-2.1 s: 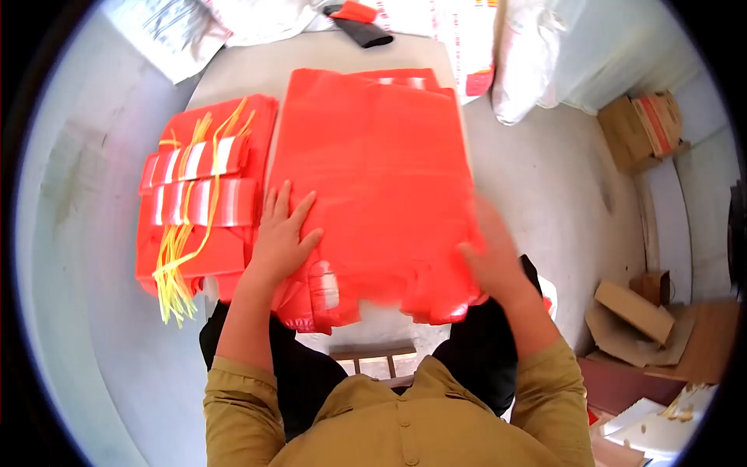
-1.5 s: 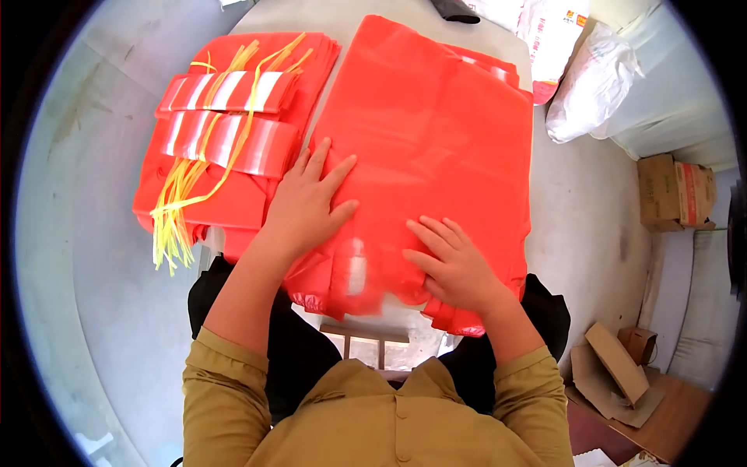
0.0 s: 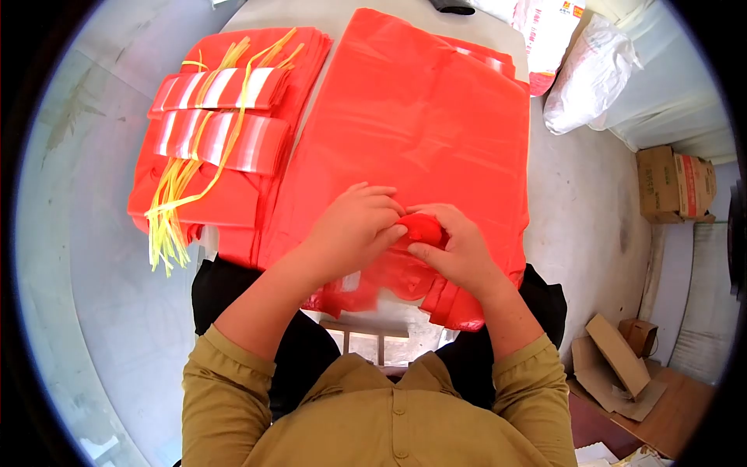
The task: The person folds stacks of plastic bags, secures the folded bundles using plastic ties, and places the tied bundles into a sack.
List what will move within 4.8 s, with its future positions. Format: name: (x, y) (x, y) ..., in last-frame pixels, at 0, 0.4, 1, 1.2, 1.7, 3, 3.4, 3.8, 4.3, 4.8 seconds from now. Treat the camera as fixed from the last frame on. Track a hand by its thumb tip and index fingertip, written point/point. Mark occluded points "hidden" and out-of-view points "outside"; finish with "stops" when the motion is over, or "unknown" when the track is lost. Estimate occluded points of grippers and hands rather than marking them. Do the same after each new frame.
left hand: (399, 230)/(394, 223) (320, 162)/(338, 163) (284, 146)/(302, 138) (295, 152)/(300, 140) (259, 187)/(299, 218) (268, 222)/(291, 267) (368, 195)/(373, 226) (395, 212)/(401, 200) (389, 233)/(402, 224) (393, 242)/(403, 229)
right hand: (416, 240)/(414, 217) (432, 215)/(427, 221) (448, 203)/(446, 217) (455, 200)/(452, 208) (434, 220)/(424, 222) (409, 276)/(404, 274) (412, 285)/(406, 278) (413, 288)/(411, 281) (416, 271)/(410, 264) (417, 239)/(416, 231)

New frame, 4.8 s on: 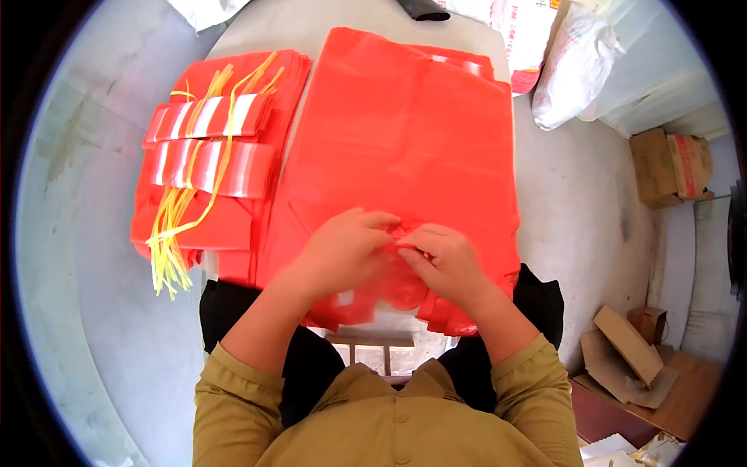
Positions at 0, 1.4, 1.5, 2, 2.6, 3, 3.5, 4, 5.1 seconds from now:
batch of red plastic bags: (394, 161) (406, 181) (405, 182) (402, 171) (402, 163) (402, 158) (404, 153) (406, 153) (410, 156)
left hand: (381, 256)/(390, 242) (383, 236)/(390, 239) (386, 238)/(392, 240) (370, 270)/(386, 264) (372, 278)/(388, 266) (371, 276)/(387, 263) (369, 275)/(392, 265) (375, 276)/(399, 262) (376, 266)/(389, 256)
right hand: (404, 251)/(403, 243) (524, 288)/(506, 252) (530, 300)/(498, 271) (492, 234)/(463, 232) (428, 239)/(420, 221) (414, 236)/(409, 218) (408, 238)/(409, 217) (407, 240)/(408, 217) (417, 236)/(420, 216)

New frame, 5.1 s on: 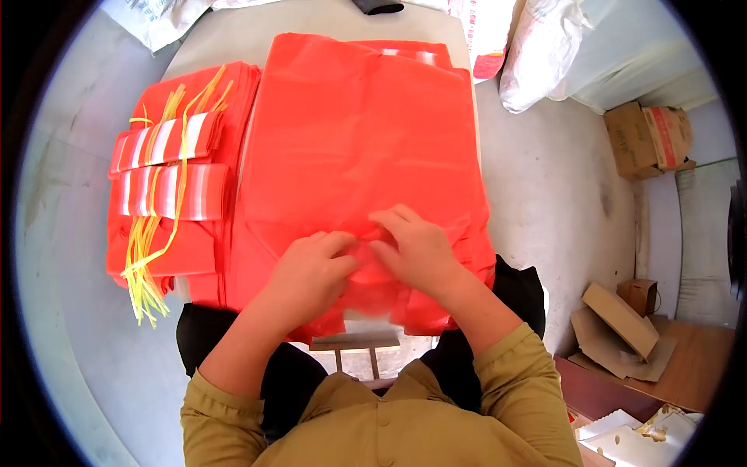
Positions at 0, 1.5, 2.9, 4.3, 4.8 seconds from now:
left hand: (338, 277)/(350, 266) (325, 261)/(345, 239) (280, 196)/(269, 201) (263, 215)/(279, 186) (248, 200)/(263, 169)
right hand: (377, 241)/(378, 220) (387, 259)/(368, 243) (427, 194)/(428, 163) (447, 211)/(427, 183) (468, 179)/(454, 159)

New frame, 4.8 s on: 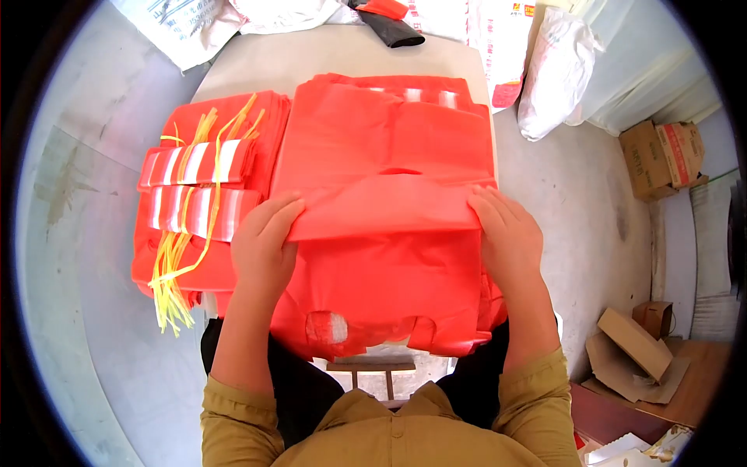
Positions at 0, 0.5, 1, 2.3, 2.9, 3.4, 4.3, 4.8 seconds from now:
batch of red plastic bags: (385, 193) (374, 273) (377, 248) (367, 249) (375, 253) (375, 238) (382, 236) (434, 200)
left hand: (283, 229)/(297, 202) (283, 277)/(285, 267) (296, 220)/(280, 208) (304, 280)/(326, 242) (286, 268)/(301, 248) (297, 213)/(293, 204) (346, 256)/(356, 231) (339, 251)/(348, 226)
right hand: (485, 216)/(472, 197) (475, 278)/(464, 266) (461, 229)/(463, 222) (412, 278)/(387, 245) (469, 271)/(449, 249) (457, 227)/(457, 200) (420, 253)/(401, 230) (497, 202)/(539, 165)

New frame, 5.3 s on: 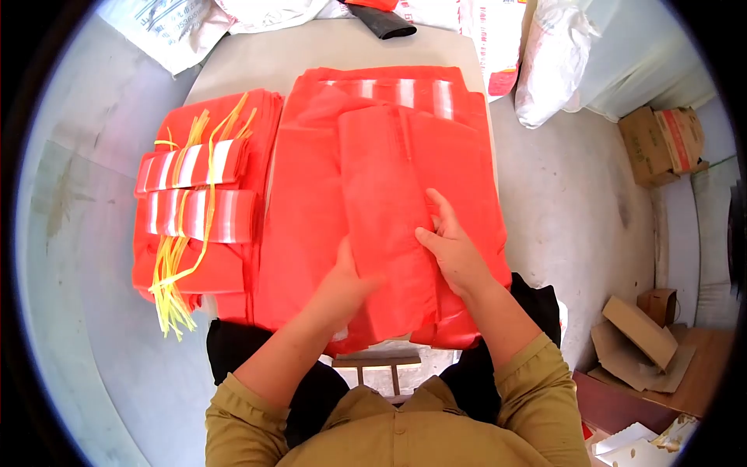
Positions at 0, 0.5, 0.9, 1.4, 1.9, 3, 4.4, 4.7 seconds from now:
batch of red plastic bags: (388, 216) (389, 226) (397, 234) (394, 236) (389, 233) (402, 244) (369, 242) (369, 242)
yellow plastic tie: (210, 202) (210, 202) (210, 202) (210, 202) (210, 202) (326, 225) (321, 250) (373, 257)
left hand: (385, 279)/(366, 234) (391, 283)/(370, 240) (388, 297)/(370, 247) (389, 294)/(371, 249) (372, 292)/(362, 252) (362, 235)/(374, 236) (317, 257)/(325, 245) (318, 261)/(320, 254)
right hand: (416, 225)/(424, 192) (409, 227)/(419, 196) (412, 220)/(420, 185) (405, 241)/(428, 182) (406, 241)/(422, 183) (413, 238)/(401, 216) (420, 239)/(422, 254) (436, 205)/(419, 220)

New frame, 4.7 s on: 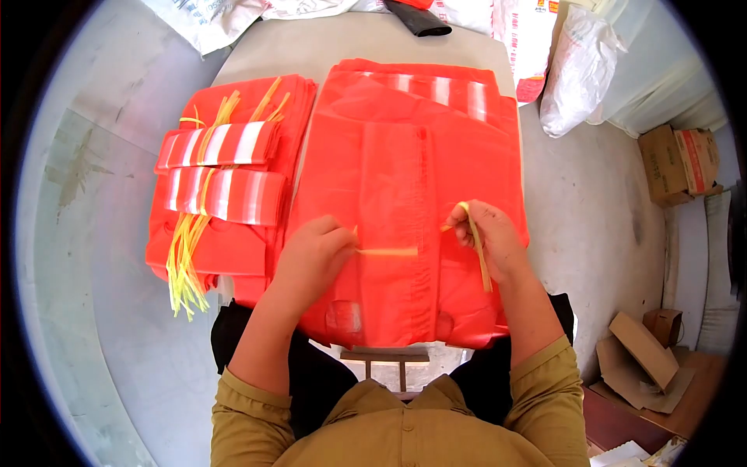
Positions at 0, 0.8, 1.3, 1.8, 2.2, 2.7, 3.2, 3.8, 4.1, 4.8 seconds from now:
batch of red plastic bags: (397, 233) (397, 233) (397, 233) (397, 233) (397, 233) (399, 233) (396, 231) (416, 235) stops
yellow plastic tie: (403, 249) (410, 217) (388, 231) (400, 239) (395, 245) (392, 227) (391, 226) (412, 231) (395, 234) (415, 249)
left hand: (346, 249)/(349, 242) (349, 274)/(356, 261) (380, 229)/(368, 234) (386, 245)/(388, 239) (386, 248)/(387, 247) (363, 233)/(359, 228) (360, 228)/(349, 227) (378, 234)/(367, 236) (378, 234)/(368, 237) (390, 234)/(403, 211)
right hand: (468, 202)/(451, 216) (422, 231)/(417, 222) (408, 243)/(400, 235) (414, 241)/(407, 233) (408, 247)/(412, 242) (421, 232)/(429, 234) (426, 229)/(437, 232) (446, 227)/(457, 238) (409, 236)/(408, 242) (404, 246)/(394, 235)

